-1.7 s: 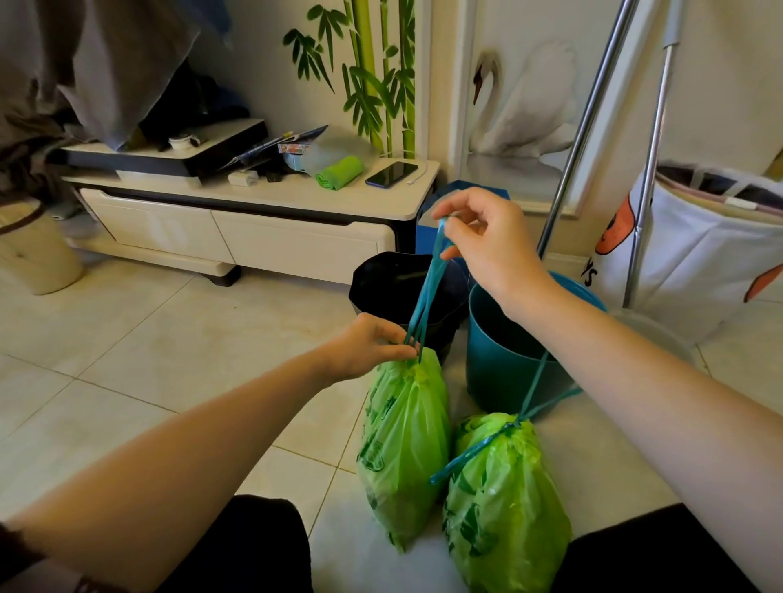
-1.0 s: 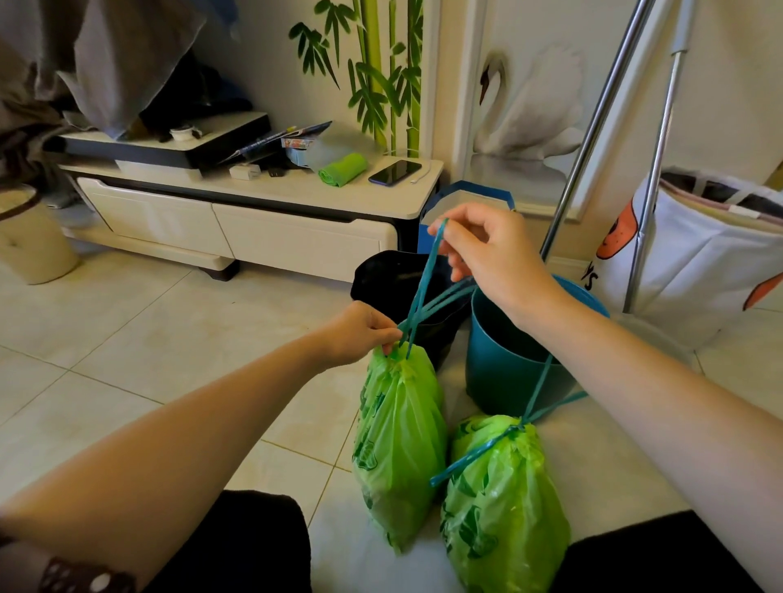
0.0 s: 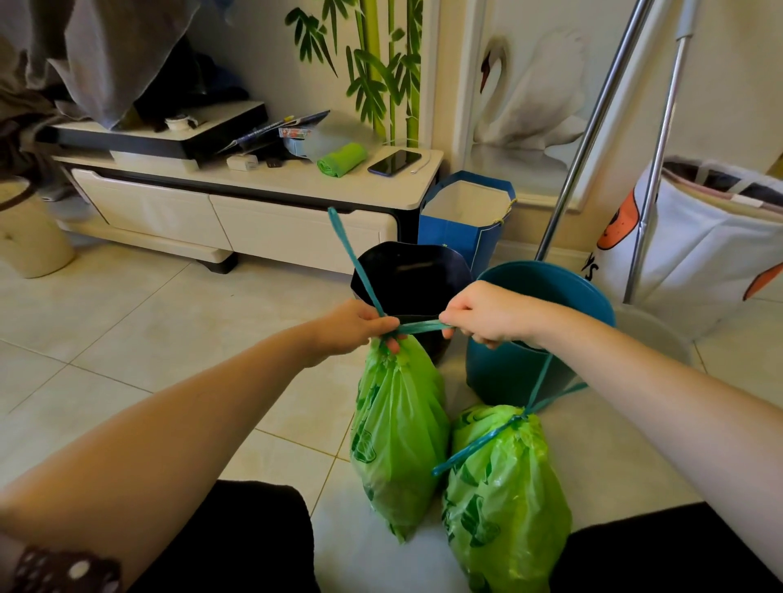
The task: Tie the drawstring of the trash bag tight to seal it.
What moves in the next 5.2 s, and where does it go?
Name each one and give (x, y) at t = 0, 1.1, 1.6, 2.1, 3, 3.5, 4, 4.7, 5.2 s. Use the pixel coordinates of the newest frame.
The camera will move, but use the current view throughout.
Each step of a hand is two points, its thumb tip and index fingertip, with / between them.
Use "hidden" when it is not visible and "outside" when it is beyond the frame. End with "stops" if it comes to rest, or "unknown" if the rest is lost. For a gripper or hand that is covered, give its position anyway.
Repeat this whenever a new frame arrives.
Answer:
green drawstring trash bag: (399, 434) (395, 442) (394, 438) (398, 440) (395, 433) (398, 433) (404, 435) (409, 439) (408, 448)
left hand: (399, 321)/(401, 348) (389, 350)/(388, 338) (379, 341)/(381, 338) (405, 343)/(395, 338) (380, 339)/(375, 338) (328, 314)/(325, 325) (389, 242)/(400, 242) (442, 247)/(435, 277) (427, 259)/(440, 268)
right hand: (440, 311)/(443, 338) (393, 351)/(390, 347) (402, 335)/(396, 337) (408, 348)/(410, 345) (472, 308)/(471, 301) (497, 294)/(487, 305) (450, 261)/(441, 265) (488, 288)/(490, 295) (539, 336)/(555, 354)

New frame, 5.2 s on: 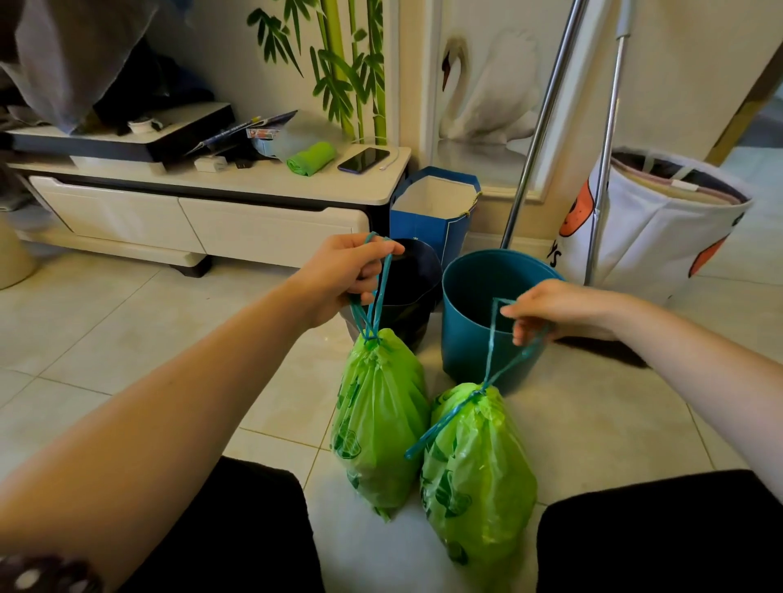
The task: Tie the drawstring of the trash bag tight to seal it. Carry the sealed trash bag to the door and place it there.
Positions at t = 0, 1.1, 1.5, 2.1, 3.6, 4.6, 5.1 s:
green drawstring trash bag: (380, 422) (384, 400) (394, 334) (424, 225) hidden hidden hidden
green drawstring trash bag: (477, 477) (473, 430) (479, 379) (501, 343) hidden hidden hidden
left hand: (390, 247)/(404, 255) (399, 219)/(404, 234) (430, 229)/(421, 236) (434, 233)/(421, 227) unknown
right hand: (498, 314)/(512, 330) (441, 234)/(447, 236) (448, 246)/(454, 247) (517, 226)/(535, 205) unknown

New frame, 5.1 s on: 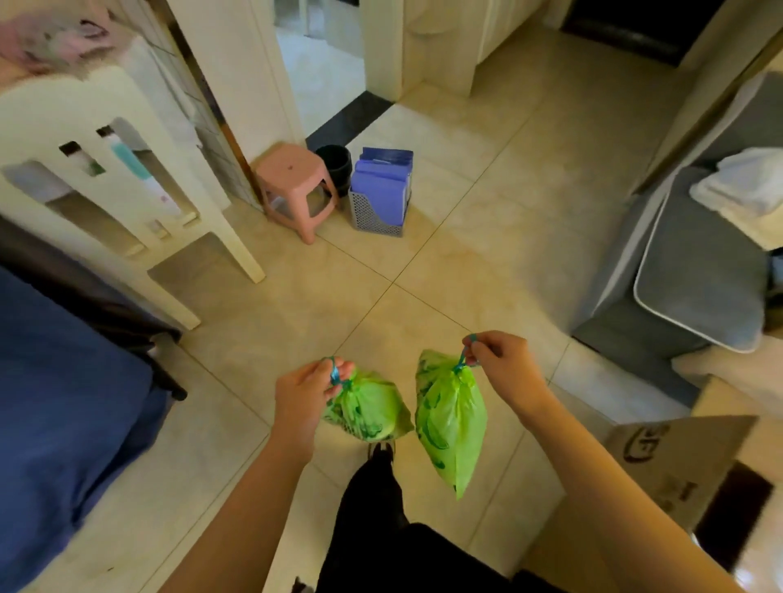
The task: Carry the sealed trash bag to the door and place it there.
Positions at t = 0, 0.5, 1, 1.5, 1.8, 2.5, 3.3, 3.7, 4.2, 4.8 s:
green drawstring trash bag: (367, 408) (437, 230) (504, 101) (536, 12) outside outside outside outside outside outside
green drawstring trash bag: (450, 419) (509, 254) (561, 140) (567, 46) outside outside outside outside outside outside
left hand: (332, 367)/(346, 367) (434, 202)/(438, 208) (490, 77)/(499, 79) outside outside outside outside outside outside outside
right hand: (477, 347)/(461, 347) (565, 203)/(553, 196) (593, 111)/(584, 104) (619, 23)/(610, 13) outside outside outside outside outside outside

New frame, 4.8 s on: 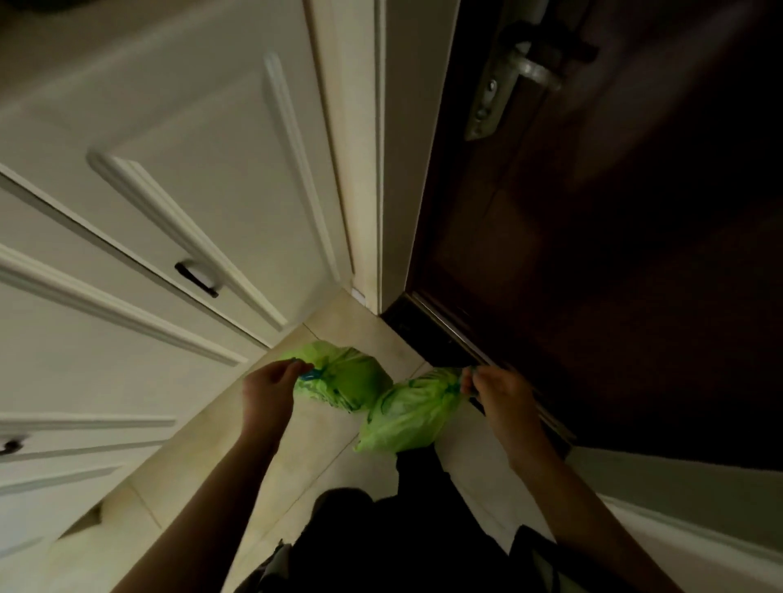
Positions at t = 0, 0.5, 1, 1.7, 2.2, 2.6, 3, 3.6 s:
green drawstring trash bag: (344, 377) (339, 316) (345, 312) (371, 316) (361, 317) (360, 296) stops
green drawstring trash bag: (411, 413) (413, 322) (418, 301) (420, 317) (420, 308) (406, 288) (408, 294) (411, 297)
left hand: (300, 363)/(310, 364) (329, 321)/(333, 321) (346, 318)/(351, 318) (356, 330)/(360, 326) (354, 295)/(360, 293) (342, 269)/(349, 268) (355, 270)/(354, 271) (354, 295)/(348, 295)
right hand: (473, 373)/(463, 392) (458, 296)/(451, 300) (447, 280)/(443, 284) (443, 293)/(437, 296) (411, 275)/(410, 284) (407, 249)/(406, 250) (413, 253)/(417, 256) (423, 277)/(423, 270)

